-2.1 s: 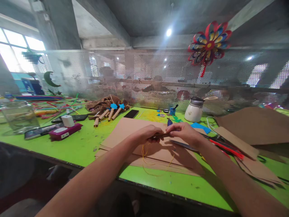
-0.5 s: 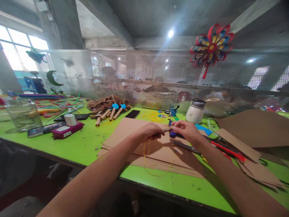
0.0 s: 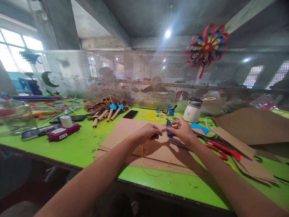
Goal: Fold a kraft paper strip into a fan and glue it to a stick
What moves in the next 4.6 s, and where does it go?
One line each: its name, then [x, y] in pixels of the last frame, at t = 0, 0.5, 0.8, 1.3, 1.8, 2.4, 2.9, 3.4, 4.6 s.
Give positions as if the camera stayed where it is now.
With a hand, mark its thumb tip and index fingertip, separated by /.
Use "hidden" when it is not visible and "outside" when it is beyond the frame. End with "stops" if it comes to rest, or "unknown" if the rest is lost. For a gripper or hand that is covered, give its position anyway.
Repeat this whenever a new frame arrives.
folded kraft paper strip: [162, 131] [162, 131] [161, 131] [161, 132] [162, 131] [163, 130] [162, 131] [164, 130] [154, 122]
yellow string: [146, 157] [146, 157] [146, 156] [146, 156] [146, 154] [147, 154] [147, 154] [147, 154] [150, 148]
left hand: [163, 134]/[161, 137] [164, 134]/[162, 138] [167, 129]/[162, 139] [168, 132]/[160, 139] [168, 134]/[164, 138] [167, 131]/[168, 136] [166, 135]/[166, 136] [167, 135]/[169, 135] [152, 116]/[156, 117]
right hand: [167, 128]/[171, 120] [170, 128]/[171, 119] [168, 129]/[169, 120] [165, 129]/[166, 123] [167, 127]/[168, 122] [166, 128]/[168, 119] [163, 130]/[166, 120] [168, 123]/[169, 119] [165, 125]/[166, 132]

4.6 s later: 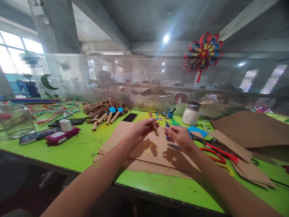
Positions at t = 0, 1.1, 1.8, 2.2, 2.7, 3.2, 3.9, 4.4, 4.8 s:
folded kraft paper strip: [154, 125] [157, 135] [156, 135] [157, 136] [158, 139] [161, 138] [162, 139] [159, 137] [160, 131]
yellow string: [149, 152] [150, 156] [148, 154] [148, 155] [149, 156] [149, 157] [150, 158] [150, 157] [152, 153]
left hand: [152, 120]/[156, 121] [159, 129]/[164, 131] [161, 130]/[166, 130] [162, 133]/[166, 133] [163, 133]/[166, 135] [167, 136]/[166, 138] [168, 136]/[167, 140] [164, 131]/[166, 136] [162, 124]/[167, 128]
right hand: [165, 129]/[166, 136] [165, 130]/[163, 130] [173, 126]/[174, 129] [175, 127]/[175, 131] [183, 122]/[184, 123] [180, 123]/[187, 124] [181, 123]/[188, 124] [181, 124]/[184, 123] [177, 124]/[177, 124]

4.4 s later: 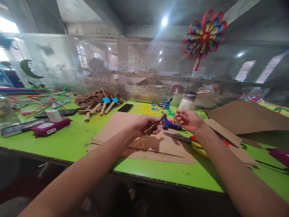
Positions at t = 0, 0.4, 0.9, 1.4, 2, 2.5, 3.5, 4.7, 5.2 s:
folded kraft paper strip: [154, 125] [155, 120] [147, 111] [145, 110] [143, 110] [144, 110] [152, 112] [154, 114] [155, 114]
yellow string: [144, 145] [146, 142] [146, 135] [146, 135] [145, 136] [146, 136] [149, 141] stops
left hand: [159, 120]/[161, 124] [157, 113]/[162, 117] [147, 104]/[152, 106] [146, 103]/[148, 105] [143, 102]/[146, 104] [144, 103]/[147, 104] [153, 107]/[158, 106] [155, 108]/[158, 110] [157, 114]/[159, 116]
right hand: [177, 112]/[180, 112] [173, 113]/[172, 113] [156, 124]/[153, 126] [153, 125]/[149, 131] [150, 130]/[145, 137] [147, 135]/[143, 143] [153, 124]/[151, 126] [153, 126]/[151, 130] [153, 126]/[152, 128]

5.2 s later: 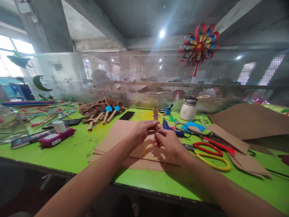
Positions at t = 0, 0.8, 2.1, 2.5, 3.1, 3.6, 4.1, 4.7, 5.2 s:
folded kraft paper strip: [156, 122] [155, 123] [161, 132] [161, 133] [159, 128] [156, 127] [159, 139] [161, 133] [160, 132]
yellow string: [149, 151] [149, 151] [153, 153] [154, 154] [155, 152] [150, 151] [151, 159] [148, 157] [148, 156]
left hand: [157, 122]/[160, 124] [156, 121]/[156, 123] [165, 130]/[165, 133] [163, 129]/[167, 132] [160, 125]/[162, 126] [157, 124]/[162, 125] [160, 135]/[169, 139] [162, 135]/[161, 139] [163, 131]/[163, 135]
right hand: [154, 134]/[153, 137] [154, 139]/[153, 140] [179, 124]/[180, 130] [183, 114]/[182, 117] [175, 118]/[176, 119] [166, 123]/[165, 116] [172, 134]/[166, 131] [164, 135]/[161, 129] [178, 117]/[177, 124]

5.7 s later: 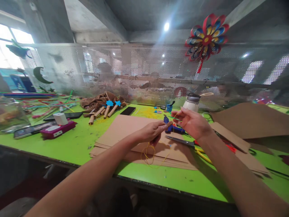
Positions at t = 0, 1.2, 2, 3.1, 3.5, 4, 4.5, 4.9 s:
folded kraft paper strip: [163, 131] [170, 134] [172, 134] [173, 134] [173, 134] [174, 138] [166, 128] [156, 117]
yellow string: [149, 151] [152, 153] [155, 155] [153, 153] [152, 154] [151, 154] [154, 149] [148, 143]
left hand: [169, 127]/[168, 133] [170, 132]/[174, 135] [172, 139]/[179, 136] [171, 140]/[179, 137] [172, 141]/[178, 140] [173, 145]/[182, 140] [167, 131]/[171, 130] [157, 117]/[160, 117]
right hand: [181, 108]/[181, 115] [188, 106]/[192, 111] [185, 105]/[183, 114] [186, 110]/[188, 113] [187, 112]/[190, 113] [194, 111]/[200, 113] [199, 108]/[199, 112] [188, 114]/[190, 117]

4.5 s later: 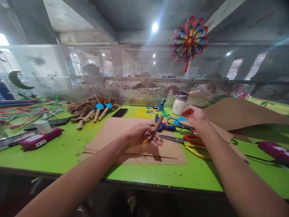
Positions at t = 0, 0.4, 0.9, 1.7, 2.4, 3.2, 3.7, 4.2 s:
folded kraft paper strip: [155, 128] [145, 117] [138, 112] [140, 118] [138, 117] [145, 117] [145, 119] [146, 122]
yellow string: [144, 149] [138, 144] [137, 140] [140, 143] [139, 144] [141, 149] stops
left hand: [156, 130]/[160, 129] [146, 118]/[150, 117] [140, 111]/[142, 111] [142, 115]/[141, 116] [140, 114]/[139, 115] [148, 116]/[148, 119] [149, 116]/[150, 119] [148, 116]/[151, 121]
right hand: [186, 106]/[186, 110] [177, 112]/[179, 115] [142, 129]/[144, 137] [139, 140]/[145, 148] [139, 142]/[143, 148] [145, 126]/[145, 133] [145, 127]/[146, 135] [145, 126]/[145, 132]

